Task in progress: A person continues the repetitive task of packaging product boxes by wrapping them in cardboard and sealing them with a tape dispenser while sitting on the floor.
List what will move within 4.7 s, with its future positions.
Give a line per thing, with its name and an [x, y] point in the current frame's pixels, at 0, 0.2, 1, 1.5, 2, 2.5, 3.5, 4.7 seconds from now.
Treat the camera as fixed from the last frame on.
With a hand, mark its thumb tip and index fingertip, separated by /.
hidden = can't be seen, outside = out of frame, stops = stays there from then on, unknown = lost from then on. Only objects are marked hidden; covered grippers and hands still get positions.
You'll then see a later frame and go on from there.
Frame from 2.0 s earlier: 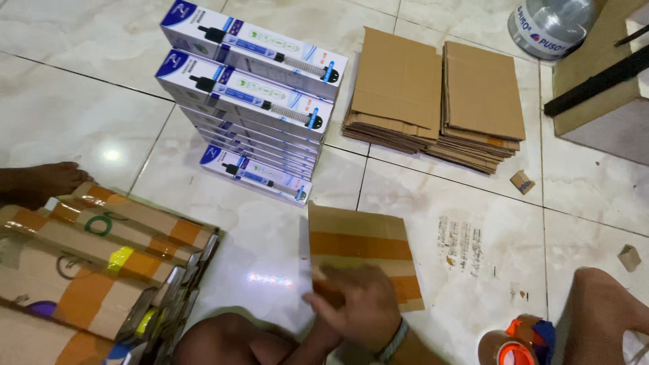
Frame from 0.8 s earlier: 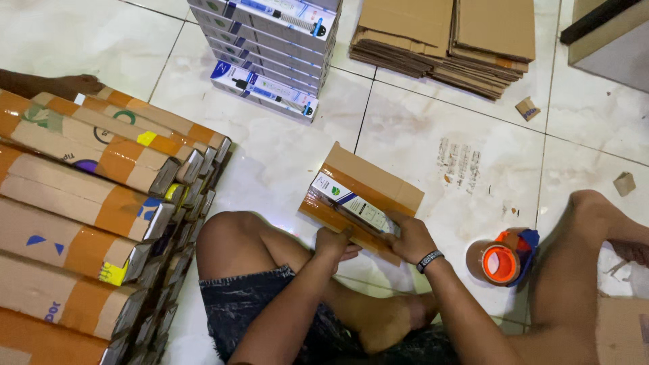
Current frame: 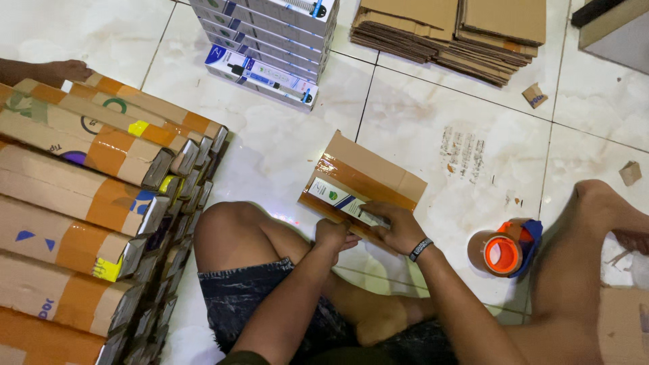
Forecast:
cardboard sheet with orange tape strips: [363, 191] [363, 190] [368, 184] [368, 182] [366, 200] [366, 207] [369, 185] [358, 207]
white and blue product box: [348, 203] [345, 203] [344, 203] [346, 200] [362, 212] [372, 206] hidden hidden
left hand: [351, 225]/[342, 229] [351, 225]/[341, 229] [359, 230]/[356, 228] [359, 238]/[361, 231] [371, 232]/[356, 213] [368, 205]/[356, 204] [362, 205]/[365, 179] [363, 217]/[368, 200]
right hand: [373, 233]/[362, 212] [371, 233]/[360, 213] [368, 233]/[361, 218] [367, 229]/[359, 210] [378, 242]/[372, 217] [359, 238]/[381, 212] [378, 215]/[383, 178] [632, 238]/outside

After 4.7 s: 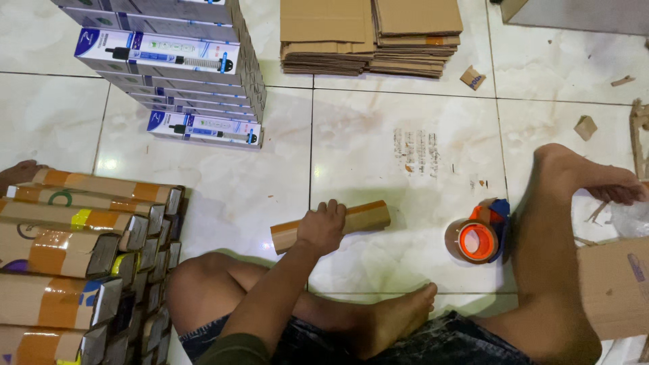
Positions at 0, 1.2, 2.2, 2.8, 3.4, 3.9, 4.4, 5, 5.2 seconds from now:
cardboard sheet with orange tape strips: [331, 226] [333, 224] [331, 214] [331, 219] [332, 217] [326, 202] [327, 228] [326, 222] [323, 215]
orange and blue tape dispenser: [480, 233] [480, 233] [480, 230] [411, 218] [390, 229] [372, 204] [369, 200] [367, 206] [388, 214]
left hand: [338, 235]/[338, 217] [342, 238]/[340, 218] [343, 228]/[339, 212] [345, 229]/[339, 215] [344, 229]/[350, 193] [342, 216]/[337, 185] [354, 240]/[347, 214] [345, 214]/[342, 215] [343, 215]/[336, 209]
right hand: [590, 197]/[620, 216] [598, 222]/[639, 228] [477, 247]/[510, 232] [409, 231]/[416, 197] [383, 250]/[383, 225] [369, 231]/[368, 201] [368, 226]/[367, 203] [351, 201]/[358, 182] [376, 228]/[379, 206]

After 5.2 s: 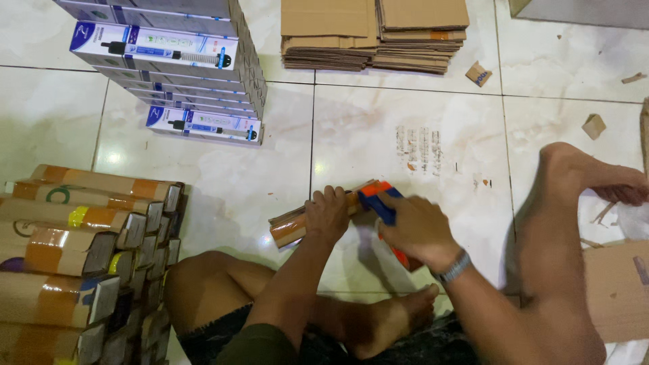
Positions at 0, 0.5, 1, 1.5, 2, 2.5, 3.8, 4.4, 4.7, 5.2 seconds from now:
cardboard sheet with orange tape strips: [324, 214] [317, 191] [316, 188] [318, 192] [328, 229] [333, 216] [335, 219] [425, 295] [397, 283] [395, 281]
white and blue product box: hidden hidden hidden hidden [350, 227] hidden hidden [430, 307] [394, 283] [386, 278]
orange and blue tape dispenser: [389, 215] [367, 188] [367, 204] [463, 262] [464, 248] [459, 245] [455, 243] [469, 244] stops
left hand: [344, 214]/[338, 208] [348, 215]/[331, 182] [344, 208]/[329, 177] [365, 192]/[361, 151] [291, 245]/[288, 203] [355, 238]/[342, 211] [371, 227]/[358, 208] [433, 329]/[413, 271] [407, 303]/[402, 259] [399, 295]/[397, 258]
right hand: [377, 229]/[380, 206] [362, 206]/[364, 186] [370, 230]/[368, 207] [476, 264]/[477, 242] [483, 251]/[479, 237] [476, 251]/[477, 241] [463, 243]/[477, 231] [429, 313]/[435, 270] [408, 297]/[408, 259] [413, 292]/[407, 255]

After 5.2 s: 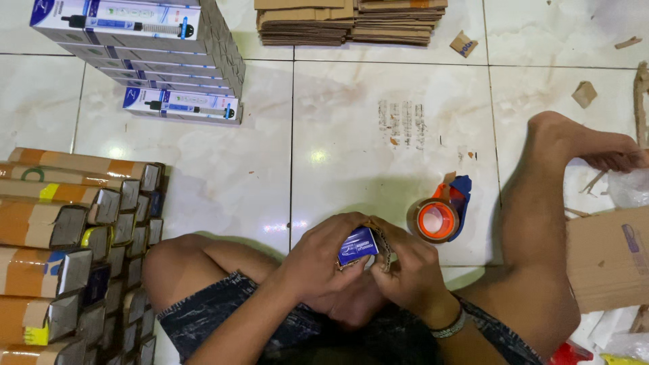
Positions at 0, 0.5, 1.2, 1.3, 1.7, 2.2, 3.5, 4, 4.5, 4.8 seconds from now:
cardboard sheet with orange tape strips: [365, 248] [367, 243] [363, 245] [365, 247] [367, 259] [373, 258] [368, 285] [380, 237] [384, 265] [320, 213]
white and blue product box: [357, 246] [361, 241] [359, 239] [361, 241] [365, 256] [370, 257] [370, 224] [383, 233] [384, 268] [381, 195]
left hand: [367, 261]/[365, 224] [374, 251]/[365, 220] [378, 256]/[370, 221] [379, 259]/[372, 224] [379, 276]/[379, 236] [380, 297]/[381, 234] [416, 288]/[368, 209] [388, 259]/[373, 204] [412, 295]/[398, 236] [368, 226]/[372, 187]
right hand: [387, 260]/[378, 223] [385, 238]/[378, 224] [360, 284]/[380, 238] [362, 286]/[378, 238] [378, 271]/[370, 239] [383, 270]/[382, 232] [414, 210]/[355, 178] [397, 238]/[401, 220] [394, 272]/[410, 233] [394, 236]/[407, 190]

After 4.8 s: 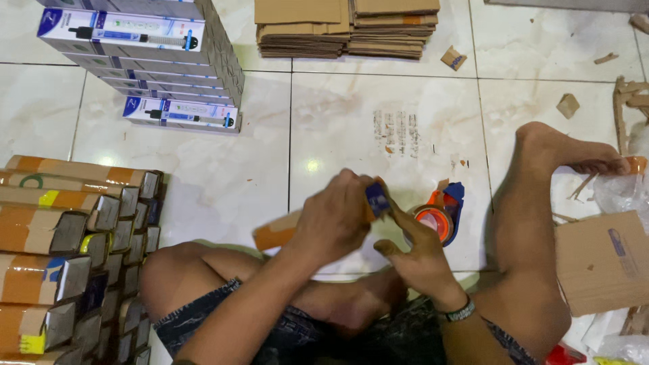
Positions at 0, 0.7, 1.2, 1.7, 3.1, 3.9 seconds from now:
cardboard sheet with orange tape strips: [316, 218] [289, 217] [293, 216] [293, 214] [299, 202] [293, 187]
orange and blue tape dispenser: [438, 215] [423, 215] [370, 197] [378, 208] [353, 209] [347, 189]
left hand: [363, 230]/[368, 192] [325, 228]/[313, 201] [323, 235]/[314, 195] [315, 219]/[308, 206] [332, 218]/[316, 192] [322, 201]/[305, 167]
right hand: [389, 240]/[401, 194] [433, 233]/[446, 221] [381, 207]/[396, 171] [387, 220]/[400, 187] [356, 244]/[354, 214] [349, 219]/[350, 198]

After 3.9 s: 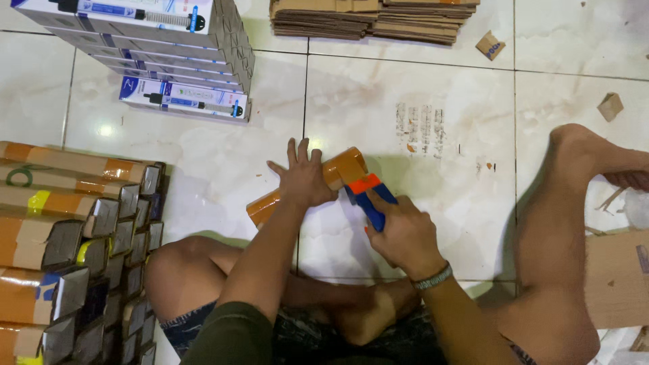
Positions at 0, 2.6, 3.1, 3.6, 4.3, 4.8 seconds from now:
cardboard sheet with orange tape strips: [307, 188] outside outside outside hidden hidden
orange and blue tape dispenser: [371, 203] hidden hidden [489, 197] [500, 200] [500, 200]
left hand: [337, 204]/[320, 166] outside outside [164, 314]/[130, 290] [328, 210]/[325, 201] [310, 184]/[319, 185]

